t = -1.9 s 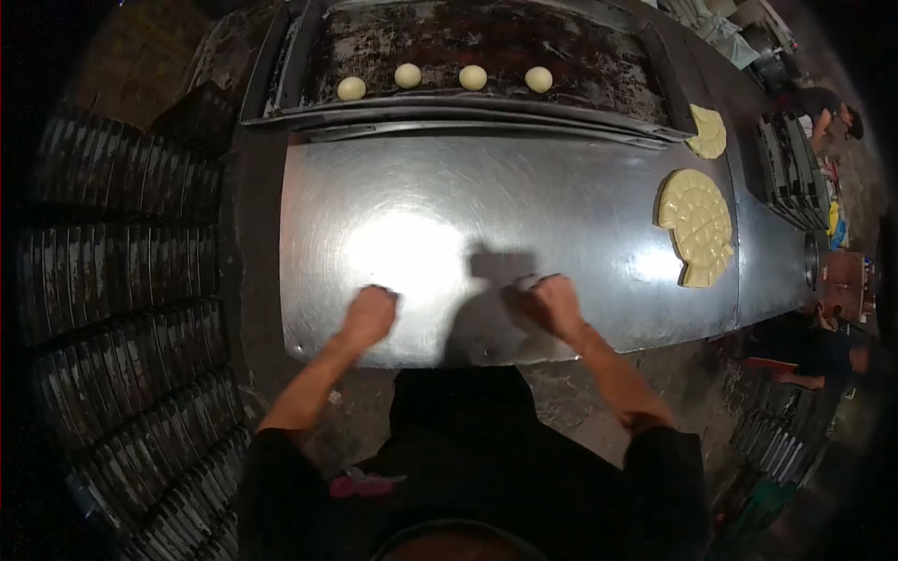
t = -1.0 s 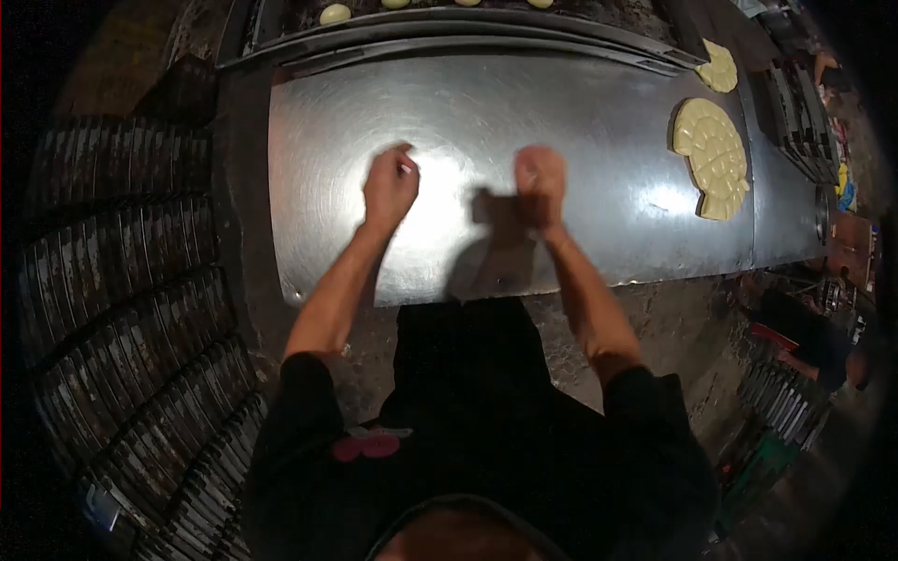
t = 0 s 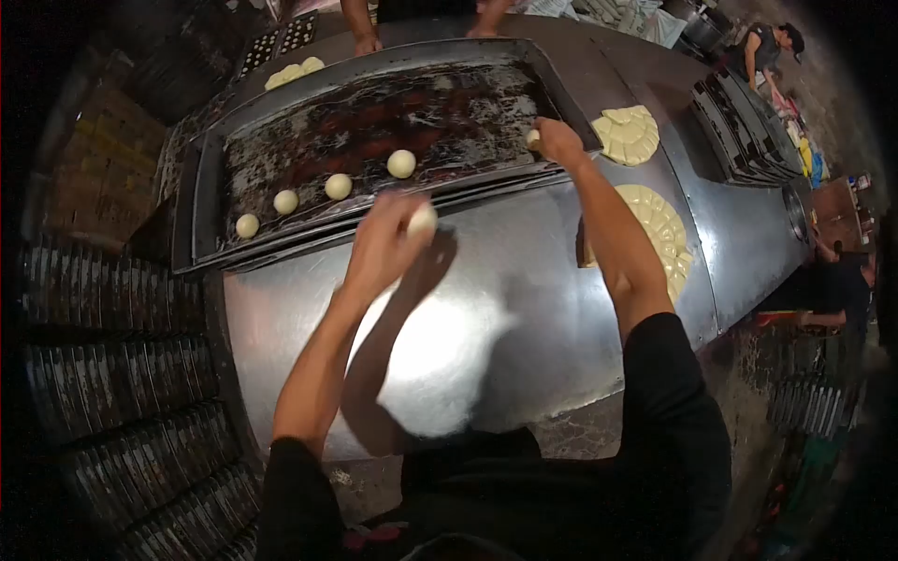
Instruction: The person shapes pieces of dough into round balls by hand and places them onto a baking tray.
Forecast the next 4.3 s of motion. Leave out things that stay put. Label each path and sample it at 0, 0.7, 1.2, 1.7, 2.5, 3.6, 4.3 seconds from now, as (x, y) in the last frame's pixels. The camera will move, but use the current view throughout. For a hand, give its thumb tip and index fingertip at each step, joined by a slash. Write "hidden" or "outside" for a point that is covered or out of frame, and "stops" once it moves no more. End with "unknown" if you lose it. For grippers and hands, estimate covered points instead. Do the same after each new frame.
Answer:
small dough ball: (421, 220) (472, 149) stops
small dough ball: hidden (586, 259) (317, 413) (278, 396) (297, 369) (286, 384) (302, 398)
small dough ball: hidden hidden (450, 374) (452, 373) (418, 346) (455, 350) (475, 360)
left hand: (424, 230)/(420, 204) (586, 265)/(572, 262) (311, 408)/(308, 398) (303, 391)/(296, 387) (315, 370)/(311, 362) (305, 378)/(303, 372) (317, 384)/(316, 378)
right hand: (535, 141)/(535, 123) (607, 238)/(607, 228) (472, 355)/(464, 367) (426, 371)/(426, 368) (394, 355)/(402, 349) (434, 348)/(439, 347) (447, 358)/(450, 355)

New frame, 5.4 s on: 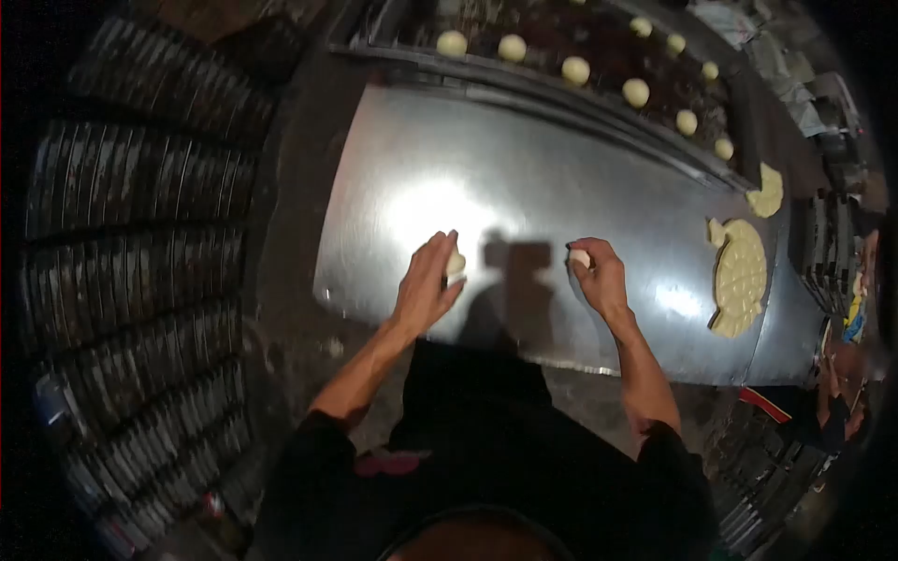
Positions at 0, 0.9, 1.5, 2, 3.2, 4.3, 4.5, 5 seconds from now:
large scored dough round: (739, 275) (739, 275) (739, 277) (740, 281) (544, 210) stops
small dough ball: (453, 262) (519, 12) stops
small dough ball: (579, 258) (457, 14) stops
small dough ball: hidden hidden hidden hidden (432, 273) (399, 296) (388, 295) (415, 253)
small dough ball: hidden hidden hidden hidden (548, 282) (568, 341) (562, 349) (606, 331)
left hand: (462, 284)/(459, 242) (579, 46)/(578, 31) (743, 233)/(731, 211) (763, 253)/(758, 244) (441, 275)/(427, 252) (396, 273)/(393, 267) (410, 289)/(408, 283) (436, 264)/(436, 255)
right hand: (571, 257)/(574, 239) (619, 286)/(637, 271) (765, 304)/(762, 308) (763, 300)/(762, 286) (529, 295)/(531, 277) (584, 335)/(589, 324) (559, 335)/(562, 330) (586, 323)/(592, 322)

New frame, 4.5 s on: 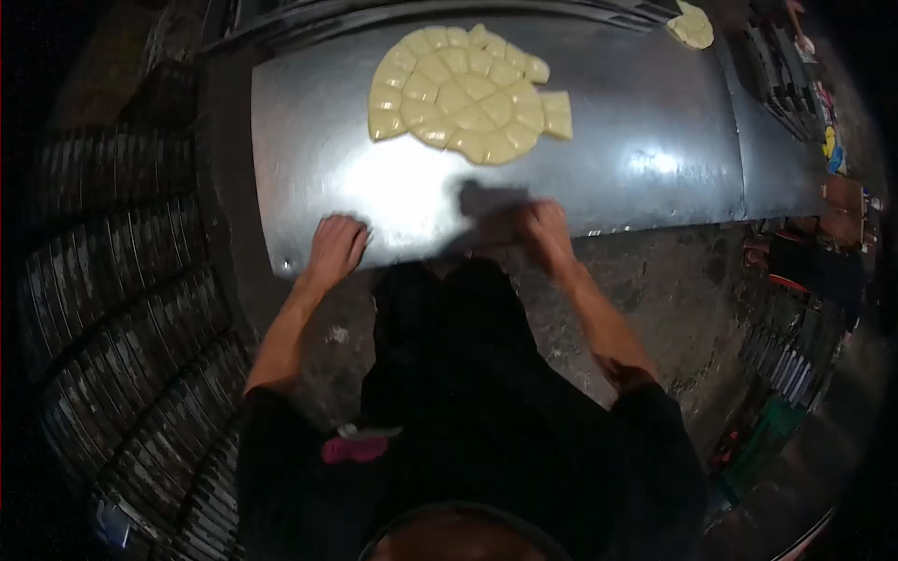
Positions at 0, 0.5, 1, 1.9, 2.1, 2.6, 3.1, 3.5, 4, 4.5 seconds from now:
small dough ball: (340, 238) (348, 186) (397, 150) (329, 227) (349, 153) (338, 215) (317, 156) (330, 143) (356, 190) outside
small dough ball: (537, 223) (577, 193) (546, 147) (583, 227) (572, 152) (580, 215) (600, 160) (581, 145) outside outside
left hand: (359, 224)/(354, 218) (373, 188)/(369, 179) (406, 160)/(401, 150) (353, 205)/(351, 201) (355, 152)/(352, 151) (357, 197)/(356, 191) (331, 156)/(330, 146) (341, 147)/(328, 132) (369, 193)/(364, 173) outside
right hand: (528, 210)/(528, 203) (553, 192)/(559, 188) (532, 161)/(537, 155) (565, 203)/(570, 202) (565, 148)/(570, 152) (567, 195)/(571, 196) (586, 158)/(590, 157) (570, 146)/(579, 135) outside outside

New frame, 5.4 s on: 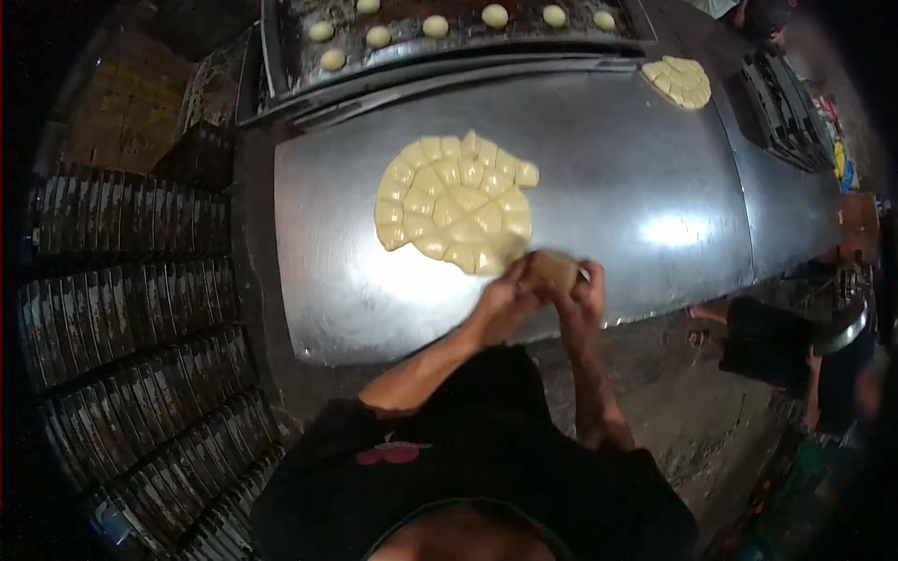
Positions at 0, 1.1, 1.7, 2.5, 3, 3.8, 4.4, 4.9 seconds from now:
small dough ball: (540, 268) (338, 269) (358, 319) (335, 321) (330, 259) (357, 250) (325, 229) (291, 103)
small dough ball: (564, 275) (571, 244) (566, 300) (582, 303) (594, 240) (550, 245) (325, 62) (335, 71)
left hand: (540, 291)/(532, 254) (356, 269)/(352, 263) (368, 304)/(365, 294) (351, 307)/(350, 297) (339, 266)/(335, 258) (356, 251)/(339, 231) (324, 231)/(318, 214) (306, 107)/(298, 103)
right hand: (555, 277)/(573, 261) (555, 241)/(563, 247) (552, 271)/(559, 275) (565, 276)/(571, 277) (582, 235)/(585, 236) (546, 239)/(548, 229) (325, 72)/(329, 55) (427, 170)/(427, 158)

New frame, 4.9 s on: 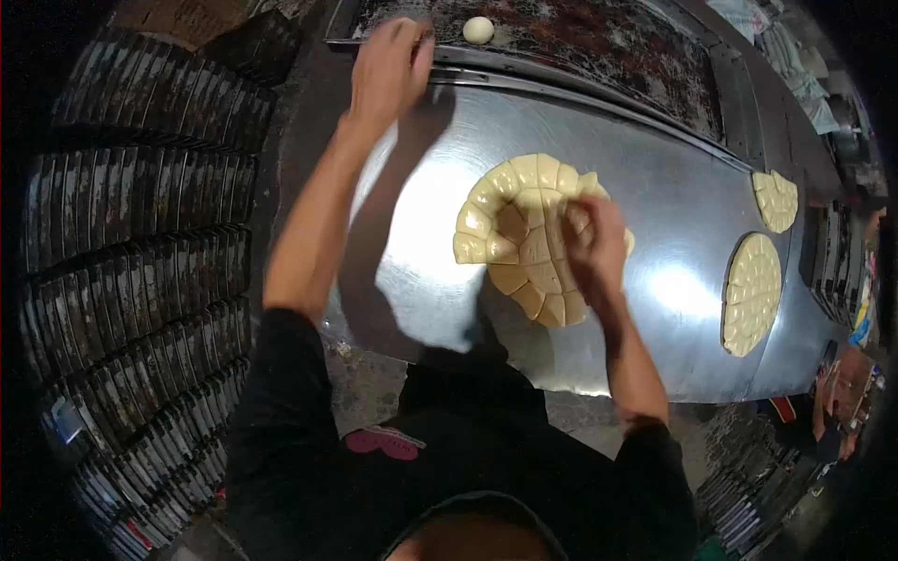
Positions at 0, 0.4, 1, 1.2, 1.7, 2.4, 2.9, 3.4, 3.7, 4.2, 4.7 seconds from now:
small dough ball: hidden (464, 226) (369, 305) (442, 278) (419, 315) (449, 275) (392, 290) (399, 227) (357, 230) (406, 286) (583, 43)
small dough ball: hidden (466, 268) (590, 382) (614, 308) (606, 361) (628, 311) (616, 367) (643, 320) (642, 349) (651, 230) (639, 73)
left hand: (433, 62)/(423, 52) (460, 219)/(450, 215) (397, 307)/(395, 302) (449, 280)/(442, 276) (435, 303)/(437, 296) (458, 269)/(458, 261) (419, 279)/(422, 270) (410, 233)/(410, 221) (383, 228)/(378, 216) (410, 295)/(414, 270) (586, 52)/(581, 37)
right hand: (554, 217)/(559, 203) (457, 293)/(459, 281) (587, 364)/(591, 353) (607, 305)/(611, 305) (602, 334)/(607, 337) (622, 307)/(626, 312) (614, 345)/(616, 344) (633, 314)/(637, 314) (634, 335)/(637, 335) (643, 238)/(653, 215) (637, 86)/(646, 69)

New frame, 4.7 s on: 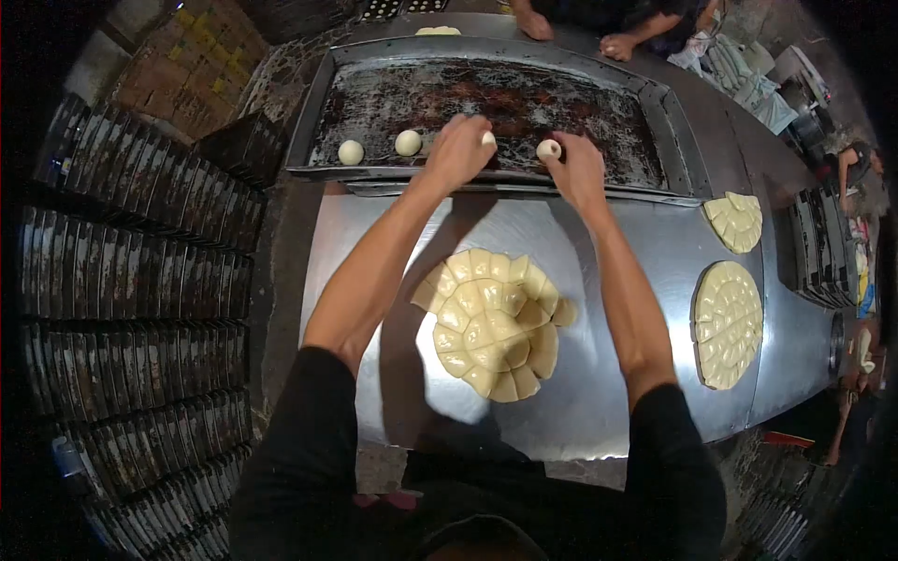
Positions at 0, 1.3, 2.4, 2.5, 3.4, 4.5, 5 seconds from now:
small dough ball: hidden (352, 399) (386, 399) (350, 382) (381, 330) (395, 347) (530, 225)
small dough ball: hidden (542, 460) (566, 424) (587, 430) (601, 395) (630, 303) (624, 162)
left hand: (488, 147)/(484, 132) (377, 403)/(375, 397) (401, 391)/(402, 383) (375, 380)/(375, 374) (389, 336)/(387, 325) (395, 351)/(389, 335) (536, 230)/(509, 185)
right hand: (548, 162)/(556, 142) (538, 433)/(544, 427) (566, 393)/(571, 394) (582, 398)/(586, 401) (599, 380)/(602, 381) (616, 309)/(626, 287) (582, 194)/(583, 165)

